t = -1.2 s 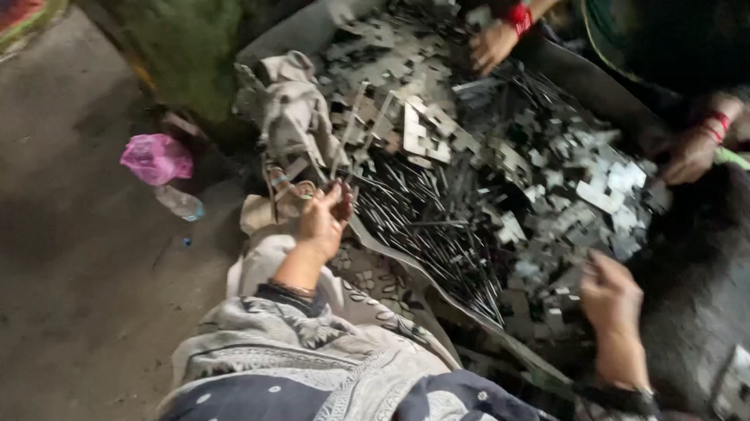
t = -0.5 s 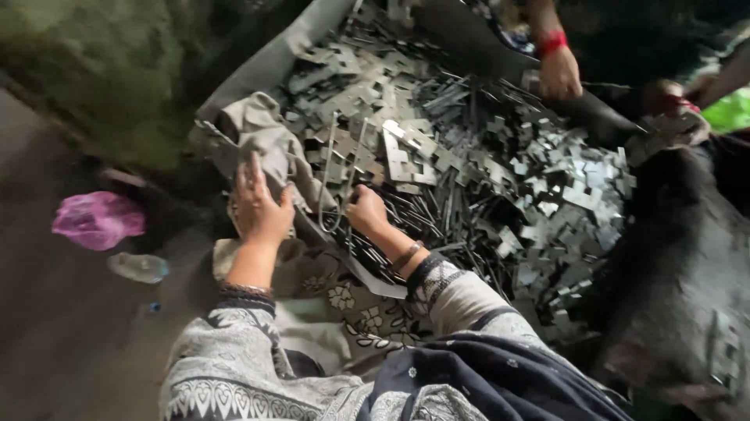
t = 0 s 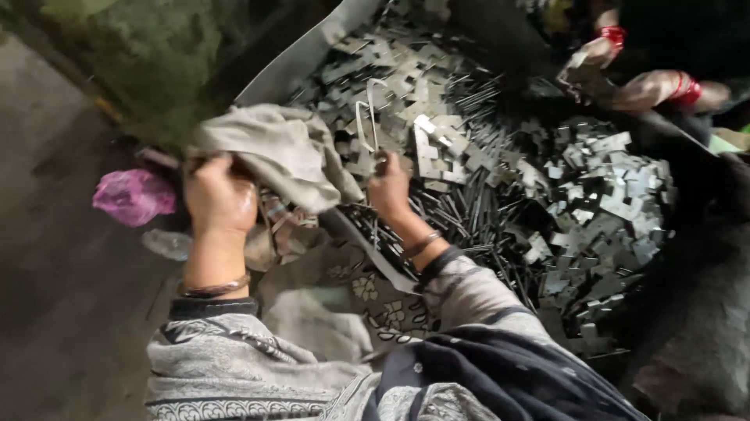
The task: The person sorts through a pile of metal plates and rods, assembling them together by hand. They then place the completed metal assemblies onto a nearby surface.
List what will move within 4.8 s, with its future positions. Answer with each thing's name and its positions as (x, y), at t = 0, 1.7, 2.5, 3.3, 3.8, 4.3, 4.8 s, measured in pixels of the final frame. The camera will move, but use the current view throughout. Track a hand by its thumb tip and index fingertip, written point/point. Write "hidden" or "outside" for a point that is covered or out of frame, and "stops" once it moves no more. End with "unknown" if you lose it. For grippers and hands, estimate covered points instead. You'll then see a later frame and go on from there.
beige cloth rag: (275, 152) (362, 226) (309, 270) (337, 280) (345, 269) (337, 268) (332, 277)
bent wire rake tool: (375, 126) hidden (411, 173) (482, 131) (494, 220) (521, 252) (397, 191)
left hand: (229, 150)/(222, 129) (336, 212)/(350, 195) (291, 234)/(303, 228) (292, 246)/(313, 236) (304, 238)/(323, 236) (291, 243)/(312, 237) (293, 244)/(313, 236)
right hand: (374, 177)/(383, 154) (341, 182)/(341, 164) (405, 217)/(403, 188) (477, 156)/(492, 150) (516, 252)/(518, 212) (531, 288)/(533, 252) (404, 211)/(395, 162)

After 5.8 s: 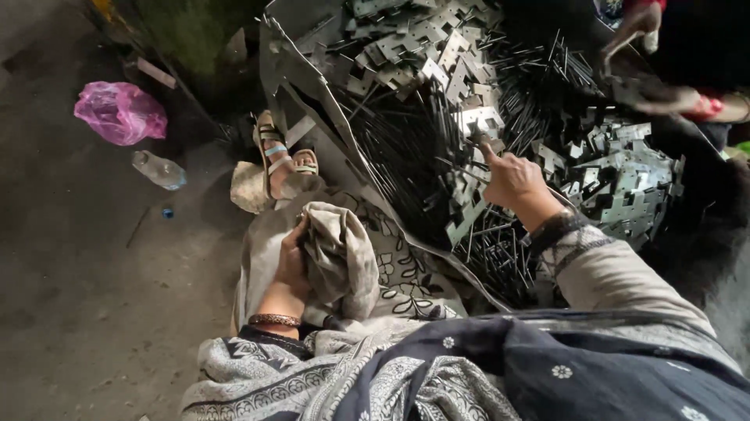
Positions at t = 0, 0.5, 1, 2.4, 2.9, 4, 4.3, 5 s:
beige cloth rag: (340, 255) (342, 252) (338, 260) (341, 253) (334, 251) (338, 260) (335, 257) (335, 271)
bent wire rake tool: (469, 158) (530, 220) (411, 176) (570, 214) (395, 133) (553, 224) (516, 188) (507, 84)
left hand: (304, 213)/(329, 211) (308, 206)/(331, 204) (303, 212)/(328, 212) (309, 207)/(330, 201) (307, 213)/(334, 219) (309, 214)/(329, 210) (305, 211)/(326, 207) (301, 228)/(322, 228)
right hand: (499, 187)/(488, 140) (553, 250)/(560, 207) (444, 194)/(412, 154) (560, 247)/(573, 211) (421, 150)/(394, 115) (559, 263)/(577, 228) (525, 228)/(549, 193) (517, 121)/(504, 116)

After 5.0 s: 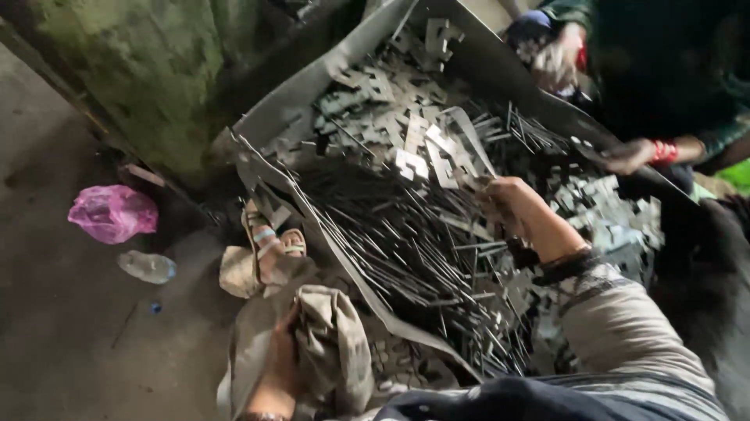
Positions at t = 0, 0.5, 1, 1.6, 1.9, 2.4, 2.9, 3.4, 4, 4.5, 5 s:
beige cloth rag: (332, 341) (341, 276) (321, 304) (293, 343) (262, 359) (217, 399) outside outside (237, 105) (317, 114) (493, 182)
bent wire rake tool: (472, 146) (409, 73) (386, 131) (496, 258) (394, 198) (361, 216) (476, 254) (306, 242) (316, 205) stops
left hand: (293, 302)/(314, 298) (290, 308)/(305, 303) (289, 305)/(308, 301) (282, 295)/(304, 291) (287, 296)/(312, 295) (273, 296)/(301, 294) (263, 292)/(295, 288) (186, 291)/(205, 265) (315, 152)/(298, 113) (323, 153)/(316, 113) (394, 283)/(413, 241)
right hand: (488, 179)/(476, 174) (411, 101)/(424, 98) (409, 168)/(409, 142) (518, 295)/(516, 262) (410, 227)/(414, 187) (408, 237)/(396, 203) (487, 274)/(490, 243) (313, 251)/(330, 228) (525, 338)/(523, 306) (560, 372)/(563, 340) (518, 319)/(530, 293)

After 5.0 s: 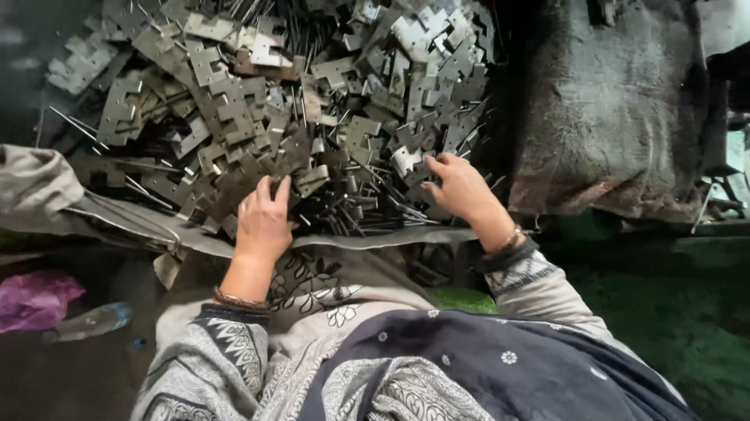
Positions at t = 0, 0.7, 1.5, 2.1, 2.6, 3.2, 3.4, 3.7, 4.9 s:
notched metal hinge plate: hidden (209, 203) (304, 192) (343, 217) (616, 84) (577, 129) (577, 129) (577, 129) hidden
notched metal hinge plate: hidden (400, 158) (445, 193) (370, 236) (630, 83) (589, 129) (589, 129) (589, 129) hidden
notched metal hinge plate: hidden hidden hidden hidden (313, 148) (272, 154) (312, 190) (323, 198) (617, 98)
notched metal hinge plate: hidden hidden hidden hidden hidden (463, 204) (443, 180) (486, 152) (628, 98)
left hand: (296, 225)/(285, 177) (165, 168)/(186, 142) (313, 195)/(315, 189) (343, 189)/(359, 188) (316, 175)/(311, 166) (281, 155)/(286, 145) (313, 204)/(304, 186) (316, 197)/(317, 187) (304, 193)/(305, 181)
right hand: (426, 187)/(426, 157) (410, 155)/(399, 146) (456, 201)/(444, 164) (385, 241)/(373, 208) (606, 116)/(626, 85) (474, 203)/(465, 185) (475, 177)/(474, 153) (476, 177)/(468, 143) (605, 137)/(622, 103)

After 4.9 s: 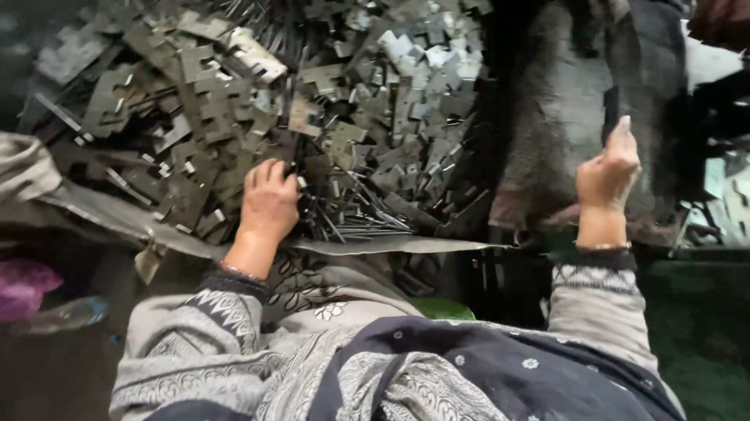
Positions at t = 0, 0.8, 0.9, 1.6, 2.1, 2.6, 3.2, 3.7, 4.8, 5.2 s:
notched metal hinge plate: (613, 113) (601, 168) (601, 168) hidden hidden hidden hidden hidden hidden hidden
notched metal hinge plate: (625, 113) (613, 169) (613, 169) hidden hidden hidden hidden hidden hidden hidden
notched metal hinge plate: (293, 179) (227, 161) (250, 188) (289, 218) (370, 176) (592, 117) (580, 136) stops
notched metal hinge plate: hidden (396, 210) (388, 196) (380, 199) (384, 174) (606, 119) (593, 138) stops
notched metal hinge plate: hidden hidden hidden hidden hidden (343, 147) (292, 150) (214, 170) (242, 205) (321, 205)
notched metal hinge plate: hidden hidden hidden hidden hidden hidden (450, 159) (413, 145) (402, 193) (410, 162)
left hand: (291, 190)/(292, 178) (280, 169)/(267, 152) (282, 182)/(276, 170) (313, 189)/(328, 174) (364, 184)/(350, 155) (324, 178)/(336, 168) (270, 172)/(258, 151) (233, 166)/(239, 138) (244, 179)/(245, 173) (307, 183)/(330, 167)
right hand: (599, 150)/(618, 116) (430, 203)/(422, 192) (432, 193)/(426, 184) (422, 196)/(412, 194) (426, 187)/(422, 155) (558, 150)/(564, 117) (463, 179)/(454, 171) (452, 142)/(444, 133) (430, 204)/(415, 182) (417, 192)/(415, 162)

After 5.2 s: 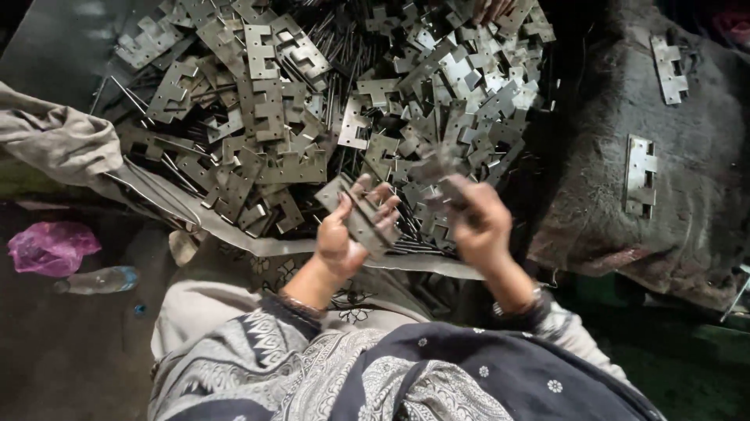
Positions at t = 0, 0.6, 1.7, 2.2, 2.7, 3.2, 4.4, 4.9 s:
notched metal hinge plate: (354, 215) (465, 200) (637, 170) (637, 170) hidden hidden hidden hidden
notched metal hinge plate: (445, 181) (480, 198) (652, 171) (652, 171) hidden hidden hidden hidden
notched metal hinge plate: hidden hidden (347, 151) (371, 210) (342, 161) (401, 204) (614, 174) (614, 174)
notched metal hinge plate: hidden hidden (417, 184) (451, 174) (499, 194) (419, 206) (628, 175) (628, 175)
notched metal hinge plate: hidden hidden hidden hidden hidden hidden (322, 156) (350, 212)
notched metal hinge plate: hidden hidden hidden hidden hidden hidden (425, 187) (487, 161)
left hand: (342, 193)/(364, 180) (368, 181)/(376, 129) (358, 156)/(361, 156) (378, 214)/(379, 215) (367, 164)/(370, 160) (411, 199)/(419, 193) (341, 175)/(342, 154) (342, 201)/(344, 198)
right hand: (449, 211)/(450, 182) (484, 222)/(474, 190) (414, 200)/(429, 167) (444, 182)/(449, 160) (513, 168)/(509, 166) (424, 234)/(415, 189) (422, 190)/(437, 176) (505, 141)/(487, 129)

